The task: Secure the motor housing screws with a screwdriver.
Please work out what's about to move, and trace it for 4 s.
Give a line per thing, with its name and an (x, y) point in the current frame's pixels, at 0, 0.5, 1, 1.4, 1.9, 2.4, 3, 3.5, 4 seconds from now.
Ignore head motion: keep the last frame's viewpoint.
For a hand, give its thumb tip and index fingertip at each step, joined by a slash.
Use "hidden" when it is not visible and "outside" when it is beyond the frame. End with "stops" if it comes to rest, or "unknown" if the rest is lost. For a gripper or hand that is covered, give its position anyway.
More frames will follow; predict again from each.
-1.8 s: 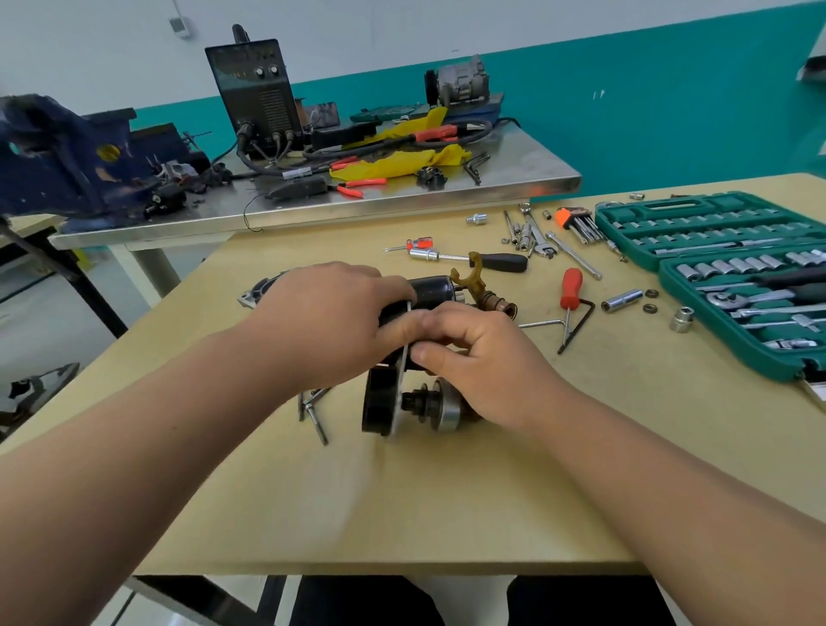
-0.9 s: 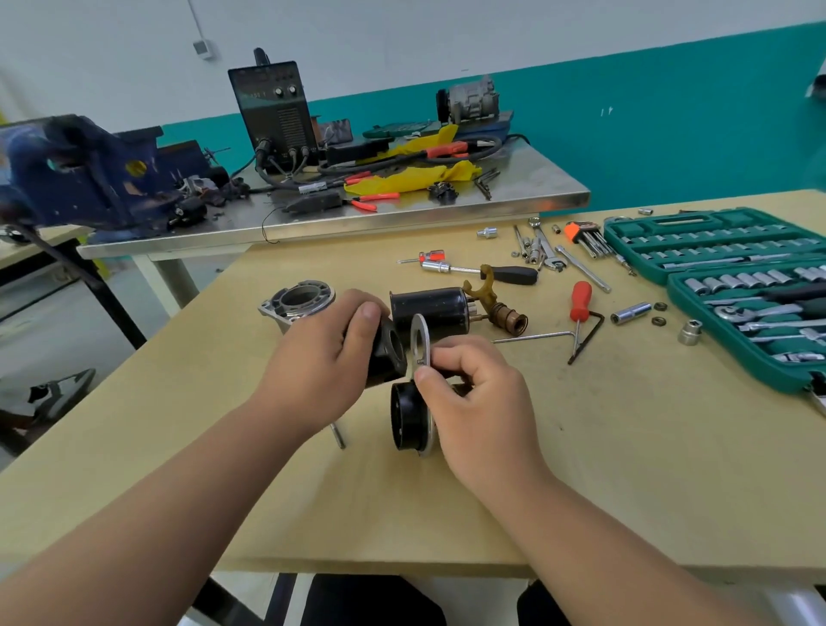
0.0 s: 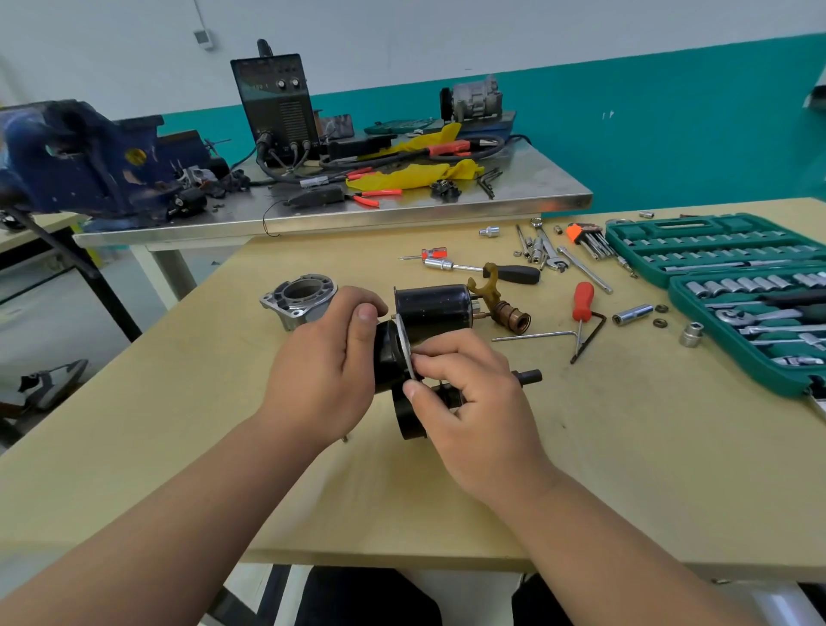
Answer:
starter drive assembly with metal plate and pinion shaft: (418, 400) (416, 413) (428, 406) (432, 419) (436, 414) (430, 396) (430, 404) (425, 404) (421, 403)
black cylindrical solenoid: (386, 355) (383, 335) (397, 327) (408, 371) (408, 368) (415, 325) (420, 340) (411, 343) (399, 347)
left hand: (363, 307)/(382, 315) (420, 319)/(392, 306) (422, 312)/(402, 310) (412, 316)/(391, 324) (415, 310)/(414, 329) (460, 320)/(431, 303) (448, 338)/(427, 305) (442, 335)/(425, 304) (429, 339)/(417, 309)
right hand: (409, 378)/(400, 358) (407, 377)/(399, 357) (421, 356)/(409, 348) (422, 359)/(409, 351) (422, 354)/(413, 354) (438, 357)/(423, 352) (433, 370)/(428, 369) (429, 363)/(425, 366) (416, 377)/(420, 375)

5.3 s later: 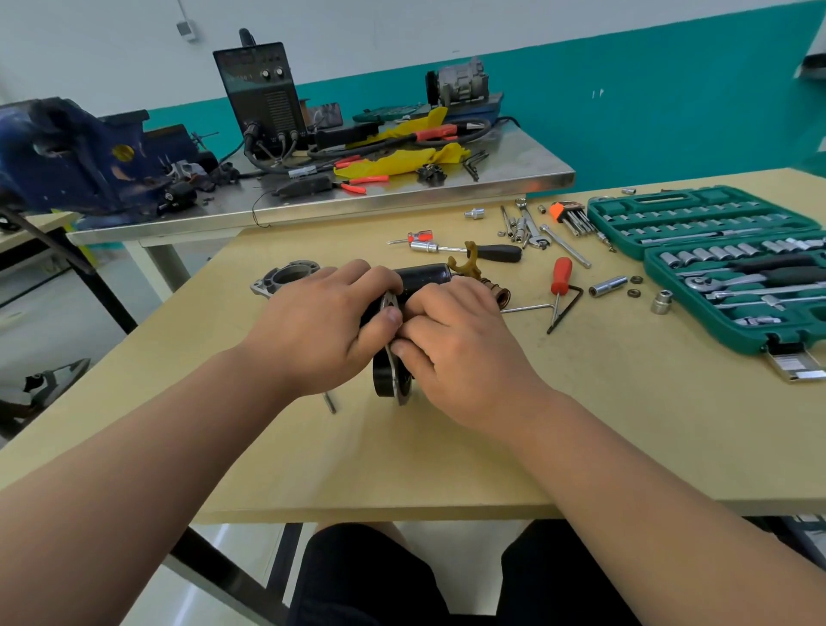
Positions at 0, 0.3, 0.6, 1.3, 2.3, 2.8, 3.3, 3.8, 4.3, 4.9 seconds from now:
starter drive assembly with metal plate and pinion shaft: (394, 370) (395, 370) (397, 368) (403, 365) (398, 367) (381, 340) (363, 318) (365, 342) (366, 350) (368, 351)
black cylindrical solenoid: (372, 311) (373, 308) (378, 305) (386, 306) (378, 302) (359, 284) (322, 274) (303, 307) (312, 305) (317, 305)
stubby screwdriver with clear red handle: (418, 236) (418, 236) (418, 236) (418, 236) (418, 236) (418, 236) (400, 242) (395, 242) (417, 316) (418, 317)
left hand: (399, 304)/(398, 289) (400, 299)/(400, 290) (402, 295)/(403, 289) (411, 298)/(411, 286) (398, 292)/(400, 284) (376, 271)/(376, 268) (327, 253)/(348, 264) (311, 282)/(337, 278) (325, 289)/(343, 278) (329, 287)/(345, 279)
right hand: (395, 333)/(405, 336) (400, 342)/(408, 336) (402, 334)/(407, 333) (401, 343)/(399, 333) (405, 336)/(406, 334) (381, 294)/(389, 310) (411, 243)/(413, 245) (370, 251)/(370, 235) (397, 322)/(388, 306) (398, 321)/(387, 303)

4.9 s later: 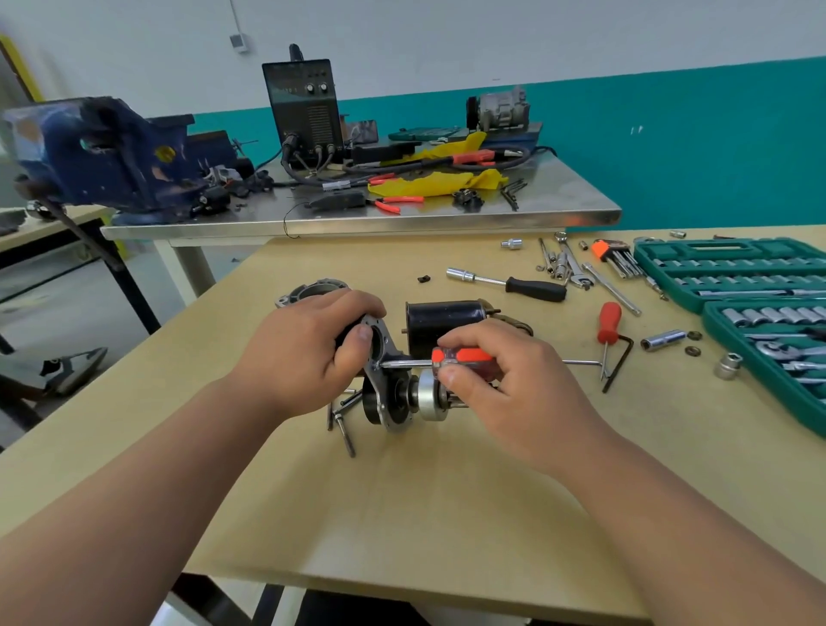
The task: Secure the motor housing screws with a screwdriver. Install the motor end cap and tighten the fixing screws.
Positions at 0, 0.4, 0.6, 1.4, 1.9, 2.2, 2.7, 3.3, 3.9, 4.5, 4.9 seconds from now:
starter drive assembly with metal plate and pinion shaft: (400, 394) (403, 394) (404, 394) (410, 392) (409, 395) (408, 396) (403, 398) (398, 412) (321, 420) (335, 421) (342, 402)
black cylindrical solenoid: (348, 337) (351, 334) (352, 334) (371, 323) (383, 325) (379, 325) (374, 327) (359, 346) (255, 433) (271, 416) (305, 411)
stubby screwdriver with clear red handle: (458, 361) (459, 364) (443, 368) (456, 359) (465, 372) (466, 374) (462, 368) (490, 400) (500, 402) (511, 404) (511, 404)
left hand: (365, 320)/(381, 310) (366, 321)/(381, 310) (371, 322)/(385, 312) (394, 314)/(404, 305) (405, 317)/(412, 313) (404, 317)/(410, 313) (404, 313)/(412, 310) (387, 359)/(398, 341) (299, 452)/(272, 354) (316, 428)/(303, 348) (354, 423)/(325, 357)
right hand: (438, 366)/(428, 344) (435, 367)/(429, 354) (437, 341)/(432, 342) (450, 328)/(463, 359) (455, 340)/(457, 376) (458, 343)/(469, 392) (458, 328)/(478, 396) (476, 401)/(487, 395) (317, 372)/(333, 371) (339, 326)/(327, 338) (355, 394)/(343, 396)

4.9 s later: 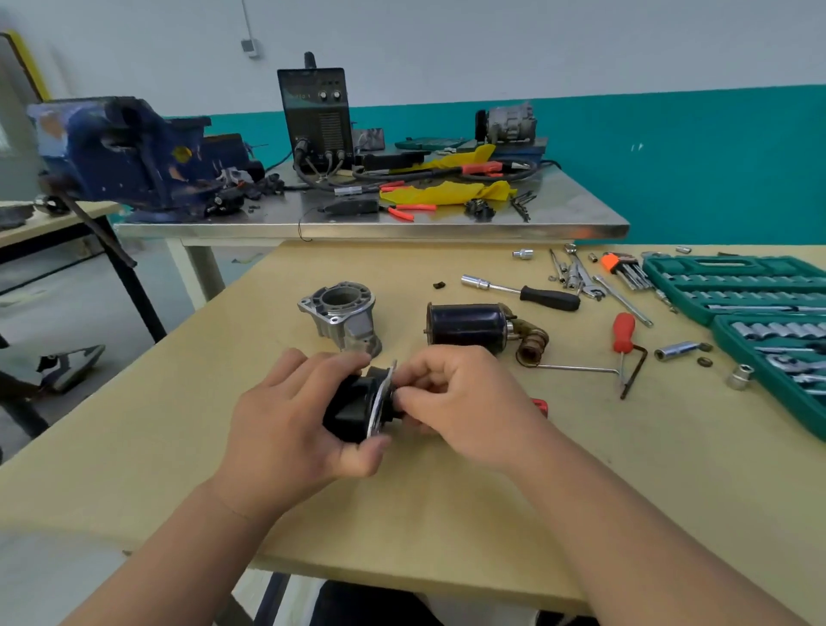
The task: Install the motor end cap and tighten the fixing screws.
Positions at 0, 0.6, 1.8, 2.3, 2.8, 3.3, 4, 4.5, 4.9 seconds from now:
black cylindrical solenoid: (348, 408) (351, 434) (325, 444) (326, 445) (335, 444) (329, 440) (325, 444) (315, 443) (323, 449)
small dark screw: (394, 392) (390, 422) (406, 471) (388, 452) (371, 433) (369, 432) (355, 448) stops
left hand: (397, 420)/(365, 356) (390, 476)/(365, 385) (357, 468)/(345, 414) (356, 471)/(340, 419) (370, 474)/(344, 418) (371, 465)/(345, 414) (358, 462)/(339, 419) (349, 461)/(334, 418) (361, 472)/(335, 421)
right hand: (392, 394)/(383, 395) (389, 421)/(381, 423) (413, 450)/(396, 443) (393, 455)/(391, 467) (372, 428)/(359, 426) (369, 433)/(362, 427) (361, 448)/(329, 453) (357, 452)/(334, 436) (357, 455)/(323, 453)

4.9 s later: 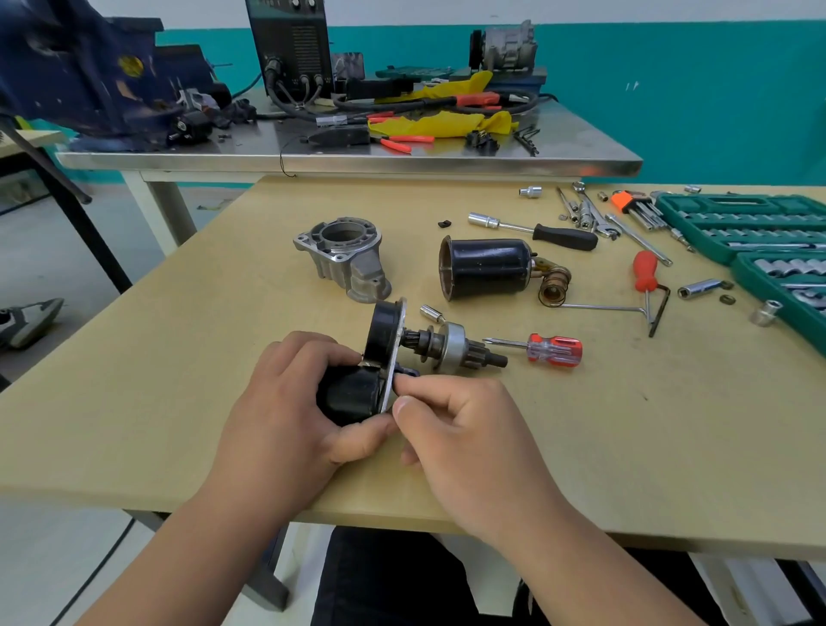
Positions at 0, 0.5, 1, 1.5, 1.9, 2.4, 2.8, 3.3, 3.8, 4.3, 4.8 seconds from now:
starter drive assembly with metal plate and pinion shaft: (410, 339) (410, 336) (416, 340) (421, 344) (417, 344) (422, 347) (429, 341) (469, 315) (493, 308) (492, 307) (503, 313)
black cylindrical solenoid: (350, 394) (344, 389) (352, 386) (374, 397) (371, 400) (382, 399) (394, 396) (442, 363) (446, 345) (445, 344) (464, 349)
black hex key: (661, 310) (661, 310) (661, 310) (661, 310) (661, 310) (661, 310) (661, 310) (661, 310) (647, 319) (688, 325) (708, 337)
screwdriver with solid red handle: (645, 272) (645, 272) (645, 272) (645, 272) (645, 272) (645, 272) (645, 272) (645, 272) (645, 272) (641, 270) (666, 271)
left hand: (399, 416)/(357, 364) (395, 422)/(360, 359) (402, 407)/(363, 363) (409, 401)/(371, 367) (406, 419)/(369, 374) (407, 409)/(382, 370) (427, 403)/(390, 373) (467, 364)/(435, 334) (466, 350)/(447, 328) (463, 349)/(448, 324) (478, 351)/(459, 336)
right hand: (393, 398)/(361, 397) (396, 382)/(366, 383) (403, 383)/(384, 382) (404, 387)/(411, 427) (400, 390)/(396, 412) (399, 389)/(404, 408) (408, 382)/(426, 416) (459, 343)/(469, 374) (655, 291)/(675, 304) (654, 277)/(659, 283) (636, 312)/(627, 324)

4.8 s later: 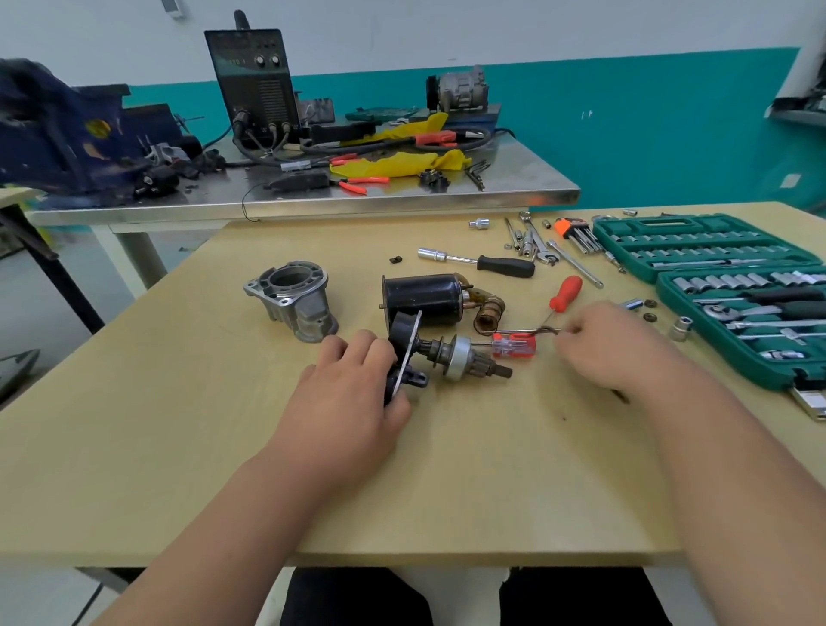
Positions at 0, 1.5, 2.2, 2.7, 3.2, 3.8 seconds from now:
starter drive assembly with metal plate and pinion shaft: (426, 347) (412, 338) (410, 343) (405, 343) stops
black cylindrical solenoid: (391, 383) (378, 378) (376, 387) stops
long silver hex key: (523, 332) (431, 370) (421, 378) (416, 378) stops
right hand: (557, 336)/(552, 348) (436, 367)/(433, 376) (433, 372)/(429, 381) (424, 378)/(429, 370) (435, 375)/(428, 380) (409, 376)/(417, 379)

